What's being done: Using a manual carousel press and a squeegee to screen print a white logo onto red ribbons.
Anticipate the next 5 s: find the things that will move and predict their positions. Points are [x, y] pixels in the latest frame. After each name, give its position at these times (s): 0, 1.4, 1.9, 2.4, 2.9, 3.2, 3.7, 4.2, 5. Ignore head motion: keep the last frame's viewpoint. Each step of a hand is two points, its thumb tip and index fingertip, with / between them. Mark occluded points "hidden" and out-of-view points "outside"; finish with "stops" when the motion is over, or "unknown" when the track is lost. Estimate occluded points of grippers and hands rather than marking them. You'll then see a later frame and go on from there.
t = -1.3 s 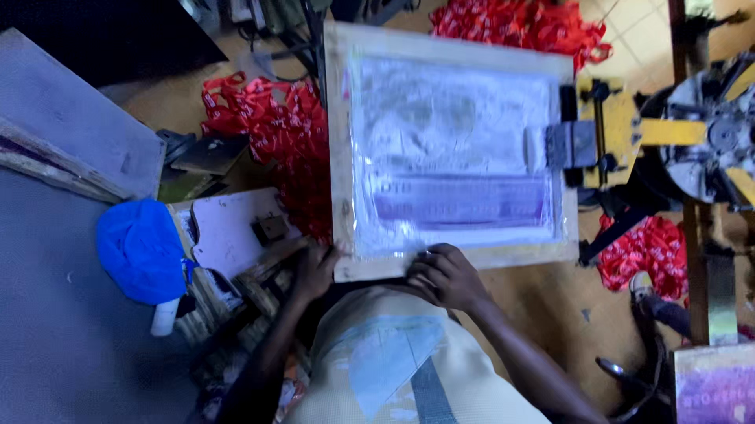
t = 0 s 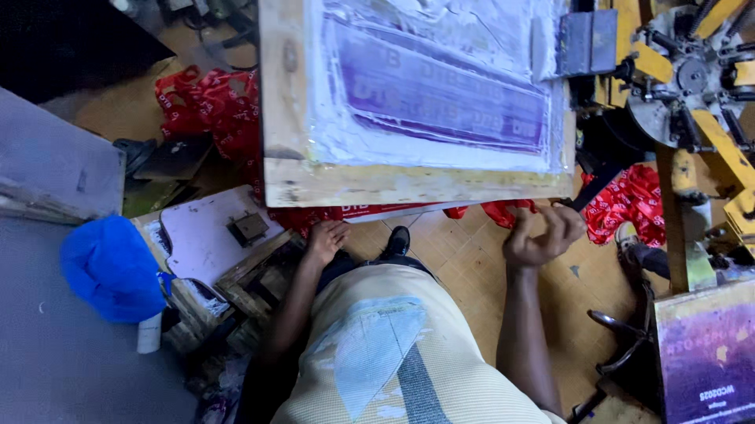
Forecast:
red ribbon with white logos: [395, 208] [443, 220] [376, 209] [354, 212] stops
left hand: [336, 219]/[343, 219] [309, 220]/[304, 218] [207, 229]/[211, 226] [186, 240]/[182, 237] [182, 237]/[183, 237] [173, 248]/[178, 239] [183, 239]/[183, 240] [195, 248]/[191, 242] [217, 235]/[221, 246]
right hand: [510, 207]/[527, 204] [582, 229]/[580, 216] [541, 189]/[547, 185] [539, 184]/[535, 192] [522, 186]/[531, 191] [521, 188]/[529, 191] [523, 192]/[531, 189] [525, 203]/[530, 202] [485, 214]/[492, 202]

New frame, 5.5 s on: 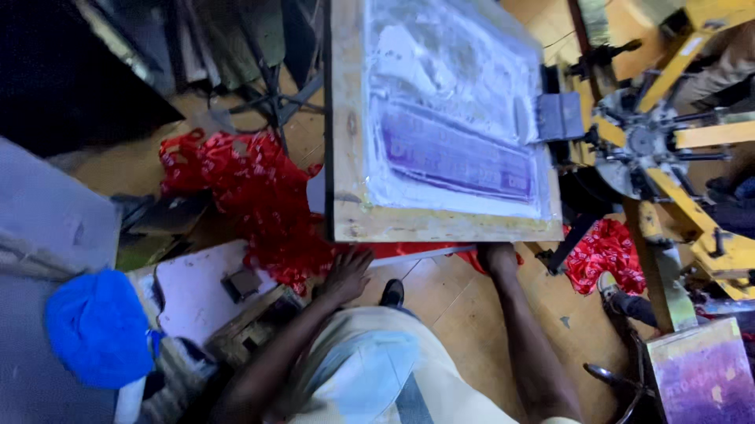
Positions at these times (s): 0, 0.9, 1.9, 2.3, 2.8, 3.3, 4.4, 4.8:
wooden screen printing frame: [446, 115] [414, 170] [399, 206] [398, 202] [399, 201] [441, 159] [446, 131] [446, 131]
dark-handled squeegee: [551, 118] [551, 118] [467, 191] [493, 205] [480, 174] [558, 119] stops
red ribbon with white logos: [394, 244] [394, 244] [394, 244] [394, 244] [394, 244] [394, 244] [394, 244] [425, 245]
left hand: [372, 278]/[374, 255] [297, 257]/[322, 261] [311, 263]/[316, 269] [313, 257]/[319, 265] [312, 256]/[314, 263] [343, 203]/[339, 236] [318, 250]/[325, 261] [325, 264]/[325, 268]
right hand: [475, 248]/[477, 247] [414, 286]/[420, 276] [478, 196]/[488, 193] [501, 212]/[511, 208] [481, 189]/[489, 171] [424, 279]/[417, 280] [536, 251]/[532, 255] [502, 250]/[505, 244]

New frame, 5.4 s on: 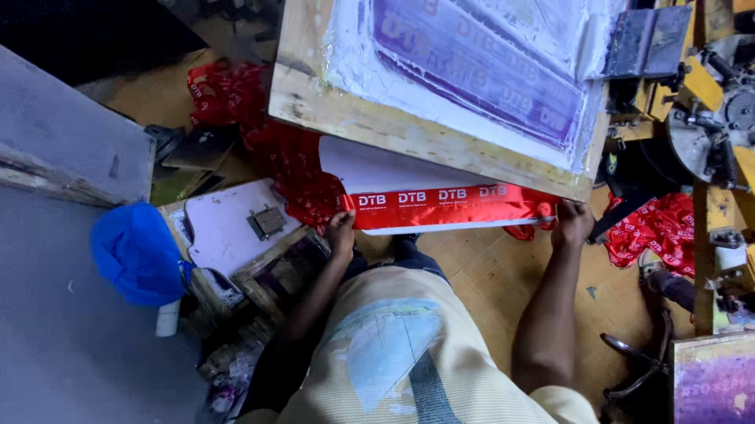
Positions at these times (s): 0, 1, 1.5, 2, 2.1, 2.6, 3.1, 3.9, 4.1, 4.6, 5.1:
wooden screen printing frame: [460, 53] [460, 53] [460, 53] [460, 53] [460, 53] [460, 53] [460, 53] [460, 53] [460, 53] [460, 53] [477, 11]
red ribbon with white logos: [448, 196] [408, 205] [384, 212] [382, 214] [383, 213] [377, 214] [372, 215] [410, 195] stops
left hand: [356, 206]/[352, 209] [246, 218]/[242, 216] [202, 230]/[208, 221] [204, 229]/[205, 228] [202, 227]/[208, 226] [209, 229]/[212, 227] [204, 226]/[206, 226] [376, 225]/[372, 210] [378, 220]/[379, 200] [344, 224]/[338, 240] [321, 184]/[332, 215]
right hand: [559, 197]/[562, 200] [583, 189]/[584, 203] [573, 201]/[574, 209] [558, 186]/[567, 191] [558, 186]/[568, 190] [556, 186]/[570, 194] [555, 186]/[574, 200] [398, 219]/[404, 209] [434, 207]/[438, 199] [426, 189]/[431, 198] [443, 183]/[450, 181]

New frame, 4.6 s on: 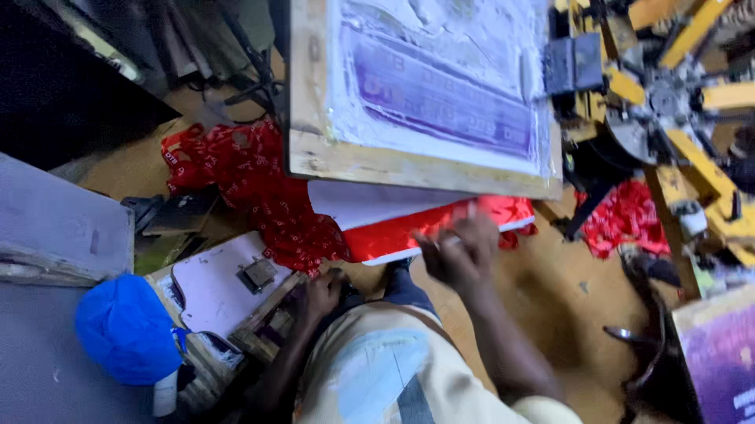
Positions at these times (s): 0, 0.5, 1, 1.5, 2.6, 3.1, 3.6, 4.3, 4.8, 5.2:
wooden screen printing frame: [434, 68] [435, 92] [409, 195] [410, 192] [406, 192] [409, 191] [405, 184] [407, 196] [402, 180] [402, 185]
dark-handled squeegee: [564, 65] [564, 65] [564, 65] [488, 162] [488, 198] [446, 223] [444, 218] [373, 236] [469, 202] [386, 232]
left hand: [341, 272]/[337, 288] [317, 242]/[330, 269] [333, 277]/[333, 273] [326, 262]/[323, 264] [326, 259]/[324, 259] [323, 258]/[326, 261] stops
right hand: [416, 236]/[422, 243] [430, 228]/[436, 226] [453, 270]/[454, 275] [478, 159]/[492, 154] [497, 196]/[504, 185] [467, 230]/[470, 217] [452, 226]/[473, 217] [398, 234]/[401, 235] [490, 204]/[500, 203] [407, 239]/[418, 234]

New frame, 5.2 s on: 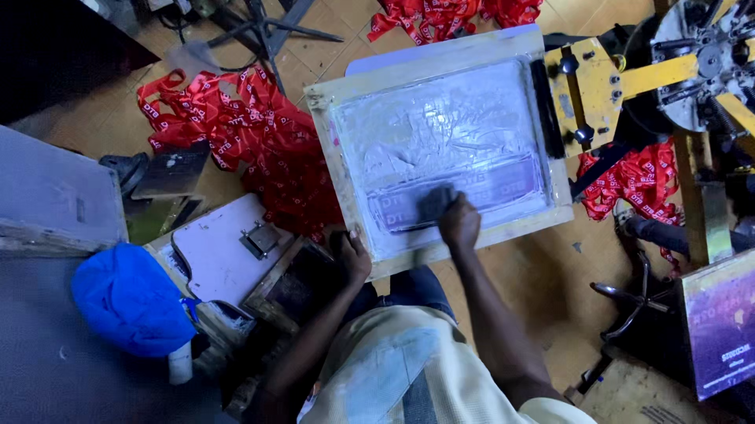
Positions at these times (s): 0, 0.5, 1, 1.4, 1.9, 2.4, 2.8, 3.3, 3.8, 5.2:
wooden screen printing frame: [436, 151] [441, 153] [449, 184] [462, 169] [590, 159] outside [741, 172] stops
dark-handled squeegee: [434, 205] [365, 228] [535, 127] [530, 121] outside stops
left hand: [351, 232]/[348, 231] [346, 241]/[347, 235] [352, 235]/[348, 235] [355, 255]/[349, 260] [378, 256]/[372, 288] [435, 214]/[410, 268] [359, 251]/[372, 253] [379, 231]/[386, 234] [381, 236]/[383, 241] [281, 251]/[279, 254]
right hand: [444, 209]/[456, 205] [369, 236]/[380, 216] [535, 129]/[545, 119] [534, 119]/[537, 107] [494, 280]/[502, 260] [546, 239]/[550, 232] [577, 243]/[593, 224] [613, 206]/[611, 219] [582, 189]/[572, 200] [618, 183]/[620, 192]

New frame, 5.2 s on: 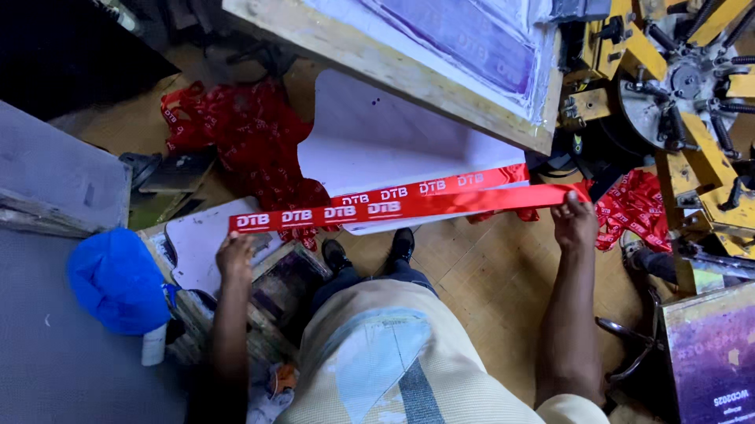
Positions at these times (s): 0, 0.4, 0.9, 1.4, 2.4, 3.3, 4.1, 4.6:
red ribbon with white logos: [407, 207] [373, 214] [370, 218] [372, 217] [372, 213] [367, 212] [367, 210] [396, 203]
left hand: [240, 229]/[239, 232] [190, 242]/[197, 241] [195, 252]/[191, 248] [183, 254]/[189, 254] [192, 255]/[194, 250] [190, 245]/[189, 239] [198, 241]/[200, 241] [298, 205]/[301, 206]
right hand: [573, 190]/[575, 199] [559, 210]/[541, 190] [528, 187]/[538, 195] [526, 183]/[535, 190] [528, 182]/[539, 193] [526, 179]/[538, 191] [525, 179]/[537, 190] [425, 206]/[423, 220]

